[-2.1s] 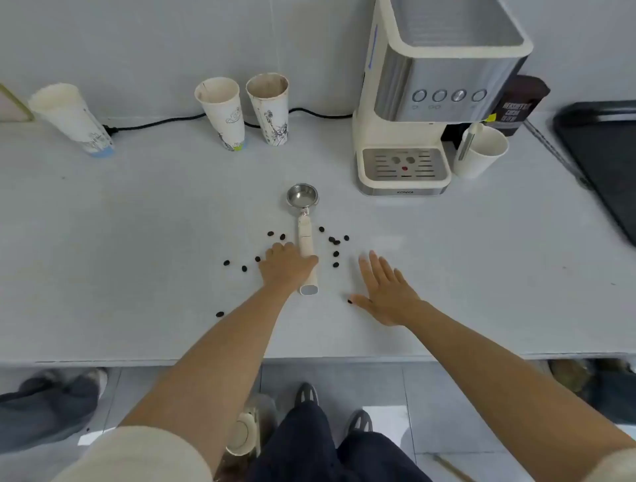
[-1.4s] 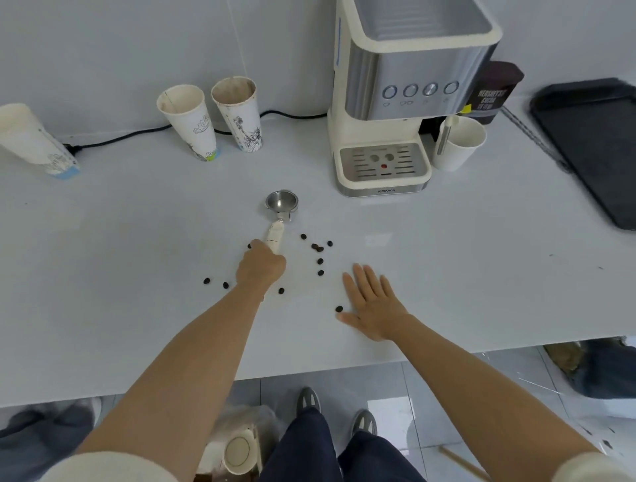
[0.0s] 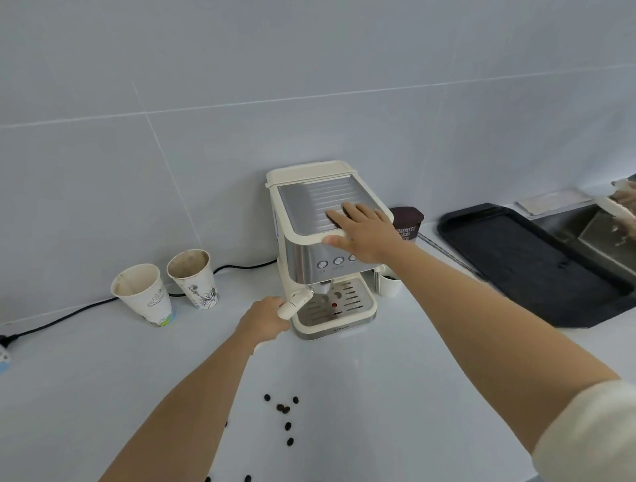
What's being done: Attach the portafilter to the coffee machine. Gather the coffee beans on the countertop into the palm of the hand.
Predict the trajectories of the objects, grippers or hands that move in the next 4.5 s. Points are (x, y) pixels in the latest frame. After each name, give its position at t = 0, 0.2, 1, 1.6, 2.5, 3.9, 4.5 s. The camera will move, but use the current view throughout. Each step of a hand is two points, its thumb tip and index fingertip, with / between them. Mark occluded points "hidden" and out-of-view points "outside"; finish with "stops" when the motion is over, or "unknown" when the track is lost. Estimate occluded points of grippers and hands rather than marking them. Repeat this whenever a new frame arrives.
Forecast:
cream-handled metal portafilter: (293, 305) (294, 299) (296, 294) (300, 294) (326, 297) (334, 300) (334, 300)
left hand: (284, 326)/(288, 315) (287, 319)/(293, 306) (299, 308)/(300, 294) (304, 307)/(302, 288) (339, 314)/(327, 301) (323, 318)/(297, 300) (202, 372)/(157, 334)
right hand: (325, 235)/(327, 210) (325, 237)/(326, 209) (324, 241)/(327, 207) (323, 242)/(326, 207) (323, 241)/(326, 207) (322, 258)/(331, 218) (224, 347)/(233, 287)

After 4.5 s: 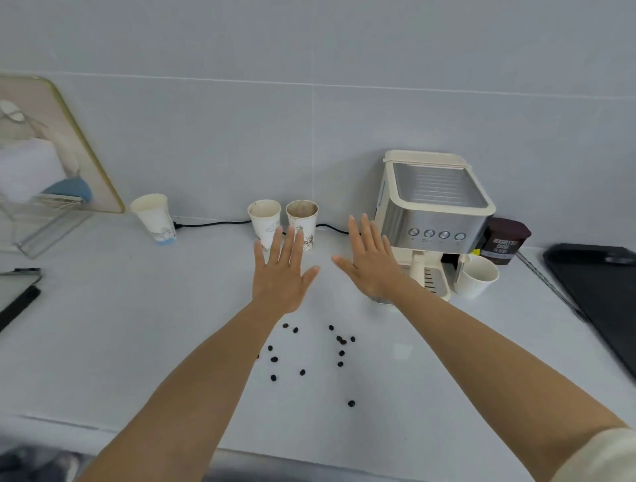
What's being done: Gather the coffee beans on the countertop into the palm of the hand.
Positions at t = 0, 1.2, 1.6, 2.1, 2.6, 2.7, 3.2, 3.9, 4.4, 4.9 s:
dark coffee beans: (309, 353) (309, 353) (305, 338) (308, 331) (308, 334) (307, 337) (306, 357) (306, 361) hidden hidden
left hand: (315, 264)/(296, 227) (270, 385)/(226, 360) (283, 358)/(243, 333) (298, 345)/(287, 309) (313, 359)/(318, 320) (309, 364)/(315, 323) (315, 383)/(306, 334) (280, 344)/(284, 334) (242, 364)/(271, 366) (249, 369)/(282, 372)
right hand: (335, 253)/(353, 216) (344, 399)/(374, 368) (339, 362)/(371, 339) (335, 338)/(350, 314) (314, 341)/(320, 319) (313, 344)/(319, 323) (296, 365)/(315, 334) (306, 366)/(321, 335) (296, 358)/(301, 353) (295, 359)/(306, 360)

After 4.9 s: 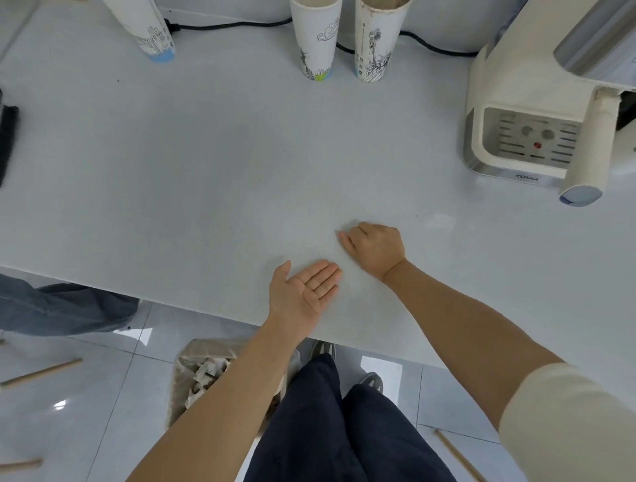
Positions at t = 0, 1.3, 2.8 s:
left hand: (293, 261)/(334, 265) (357, 252)/(392, 253) (333, 263)/(361, 268)
right hand: (346, 247)/(364, 253) (333, 258)/(351, 282) (378, 253)/(394, 262)

